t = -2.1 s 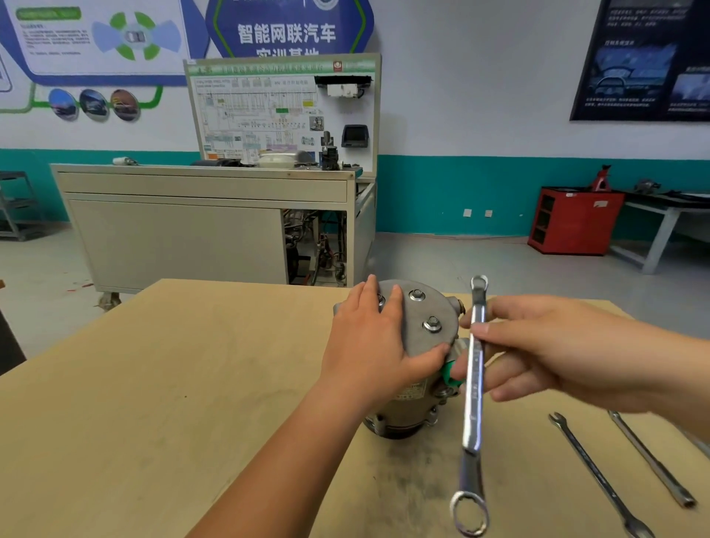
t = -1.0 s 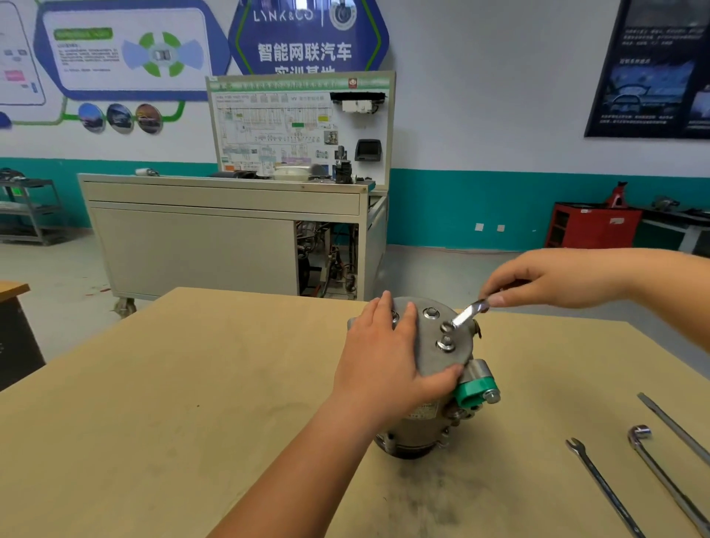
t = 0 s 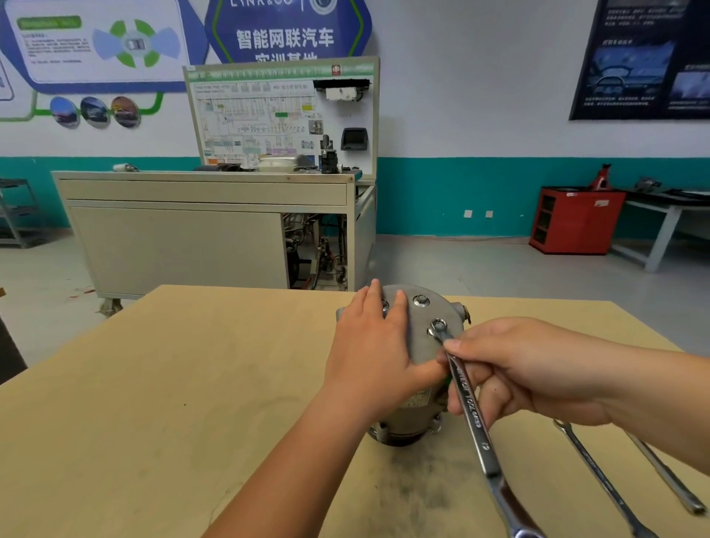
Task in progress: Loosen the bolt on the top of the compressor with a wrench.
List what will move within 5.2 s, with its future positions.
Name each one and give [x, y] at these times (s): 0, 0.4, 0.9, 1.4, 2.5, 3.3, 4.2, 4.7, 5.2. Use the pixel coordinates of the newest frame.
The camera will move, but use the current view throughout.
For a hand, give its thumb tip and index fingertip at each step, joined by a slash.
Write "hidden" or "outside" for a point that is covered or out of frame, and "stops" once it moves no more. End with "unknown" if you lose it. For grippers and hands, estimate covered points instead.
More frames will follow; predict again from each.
silver double-ended ring wrench: [475, 422] [553, 326] [533, 278] [463, 421] [540, 419] [562, 292] [480, 421] [557, 391] [489, 279]
right hand: [436, 339]/[433, 370] [478, 322]/[500, 340] [505, 280]/[491, 288] [446, 342]/[432, 362] [459, 345]/[460, 377] [517, 278]/[509, 291] [436, 333]/[426, 356] [459, 335]/[474, 370] [462, 302]/[481, 300]

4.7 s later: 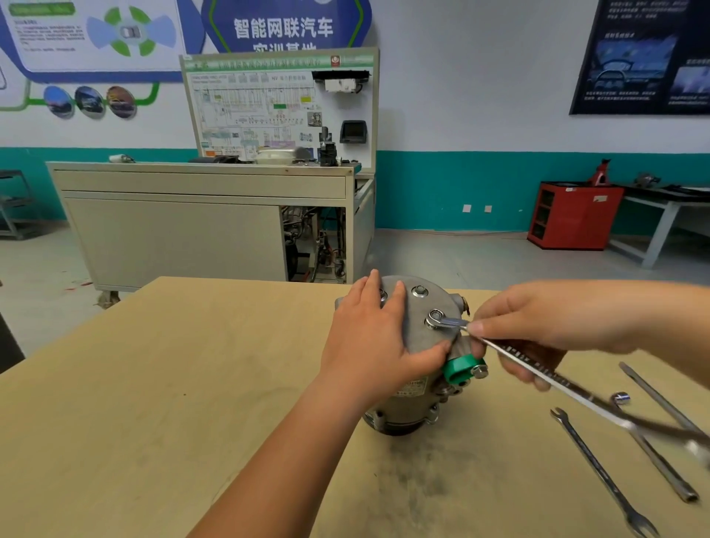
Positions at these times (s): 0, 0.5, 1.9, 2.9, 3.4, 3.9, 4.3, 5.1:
silver double-ended ring wrench: [555, 379] [489, 269] [459, 383] [532, 411] [498, 274] [523, 295] [465, 411] [566, 364]
right hand: [459, 325]/[473, 359] [462, 292]/[480, 291] [459, 322]/[438, 336] [453, 334]/[460, 369] [476, 291]/[502, 290] [493, 275]/[495, 290] [445, 333]/[427, 360] [481, 333]/[507, 358]

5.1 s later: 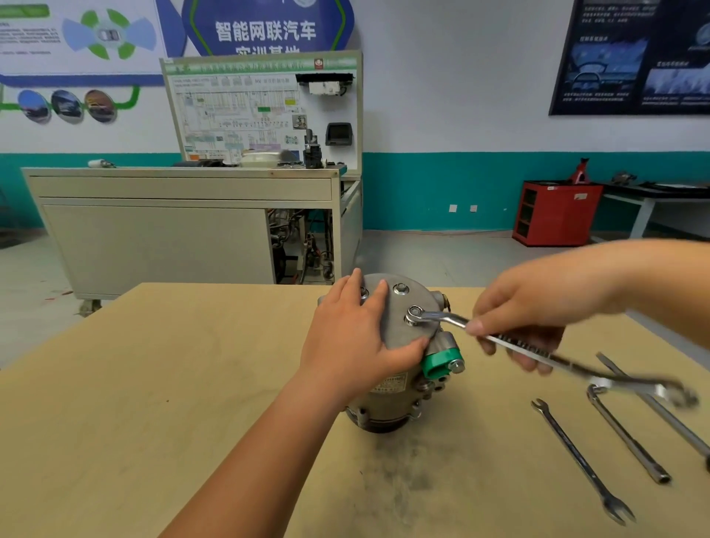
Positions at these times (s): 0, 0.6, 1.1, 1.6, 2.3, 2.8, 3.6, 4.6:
silver double-ended ring wrench: [538, 354] [505, 293] [431, 404] [529, 382] [485, 259] [463, 397] [454, 407] [478, 249]
right hand: [458, 327]/[483, 350] [469, 246]/[465, 264] [409, 325]/[403, 354] [440, 324]/[466, 359] [465, 263]/[467, 280] [420, 333]/[410, 357] [420, 331]/[410, 352] [466, 255]/[466, 272]

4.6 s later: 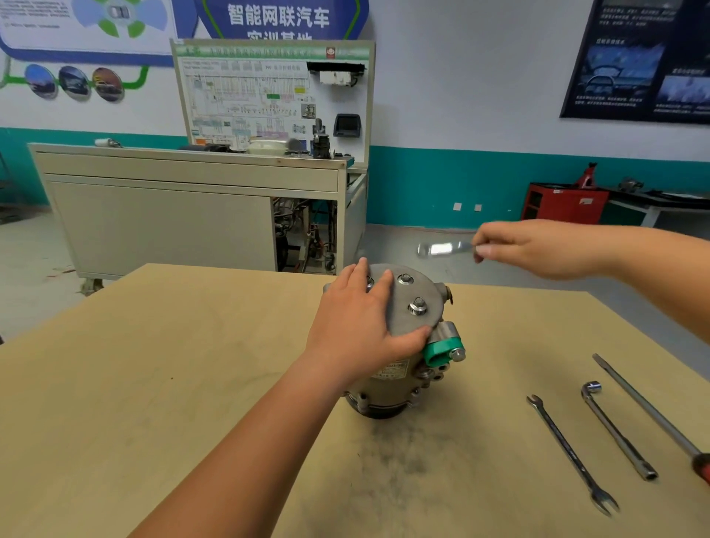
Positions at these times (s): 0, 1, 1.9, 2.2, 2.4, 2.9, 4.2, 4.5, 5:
silver double-ended ring wrench: [486, 244] [473, 402] [507, 288] [441, 398] [437, 397] [516, 391] [456, 393] [536, 318] [516, 267]
right hand: [474, 249]/[472, 266] [426, 323]/[422, 352] [466, 246]/[460, 264] [425, 315]/[410, 333] [416, 311]/[406, 332] [436, 314]/[440, 347] [416, 312]/[411, 336] [460, 303]/[477, 326] [480, 243]/[480, 254]

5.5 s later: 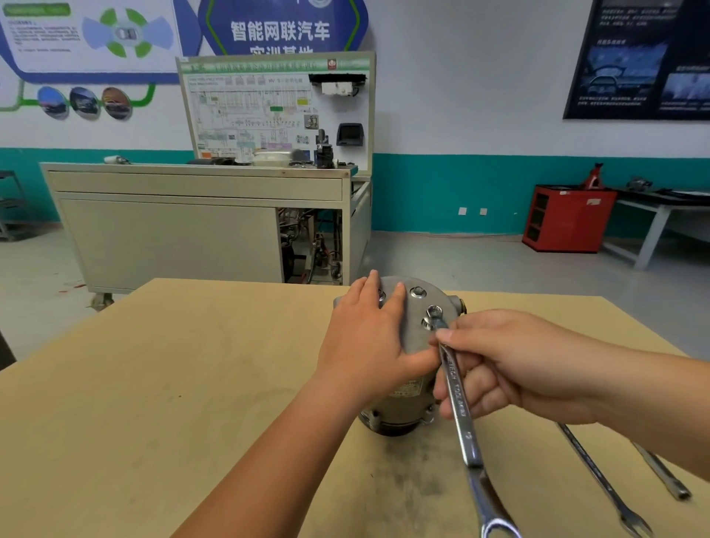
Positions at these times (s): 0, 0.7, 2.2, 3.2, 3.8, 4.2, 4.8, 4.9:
silver double-ended ring wrench: [461, 416] [490, 266] [554, 320] [491, 390] [568, 374] [510, 260] [491, 415] [488, 410]
right hand: [427, 332]/[427, 363] [469, 282]/[469, 287] [488, 316]/[503, 323] [441, 316]/[437, 338] [464, 331]/[503, 365] [477, 273]/[486, 278] [439, 324]/[434, 347] [440, 322]/[434, 345]

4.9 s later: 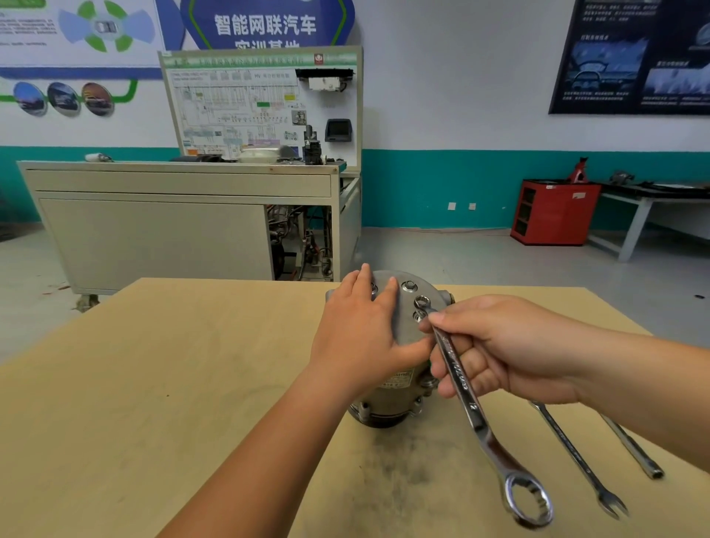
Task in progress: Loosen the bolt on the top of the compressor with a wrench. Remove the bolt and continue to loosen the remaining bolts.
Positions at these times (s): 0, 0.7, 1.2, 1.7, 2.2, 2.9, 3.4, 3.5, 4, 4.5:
silver double-ended ring wrench: [468, 397] [518, 404] [491, 271] [593, 391] [573, 417] hidden hidden hidden hidden hidden
small silver bolt: [420, 313] [422, 312] [425, 312] [425, 312] [425, 312] [438, 298] [420, 290] [396, 287] [168, 389] [174, 389]
grey metal compressor with green cap: [390, 349] [390, 350] [388, 349] [394, 344] [394, 344] [405, 348] [401, 347] stops
left hand: [435, 336]/[394, 266] [433, 335]/[391, 268] [432, 333]/[389, 269] [598, 468]/[601, 401] [637, 534]/[640, 488] [441, 288]/[440, 261] [419, 304]/[423, 280] [398, 300]/[409, 273] [114, 426]/[141, 376] [140, 407]/[150, 368]
right hand: [421, 313]/[416, 336] [434, 324]/[441, 364] [455, 282]/[453, 294] [561, 351]/[552, 364] [577, 417]/[569, 412] [442, 306]/[435, 291] [425, 288]/[422, 273] [396, 295]/[391, 276] [150, 398]/[149, 386] [146, 393]/[153, 379]

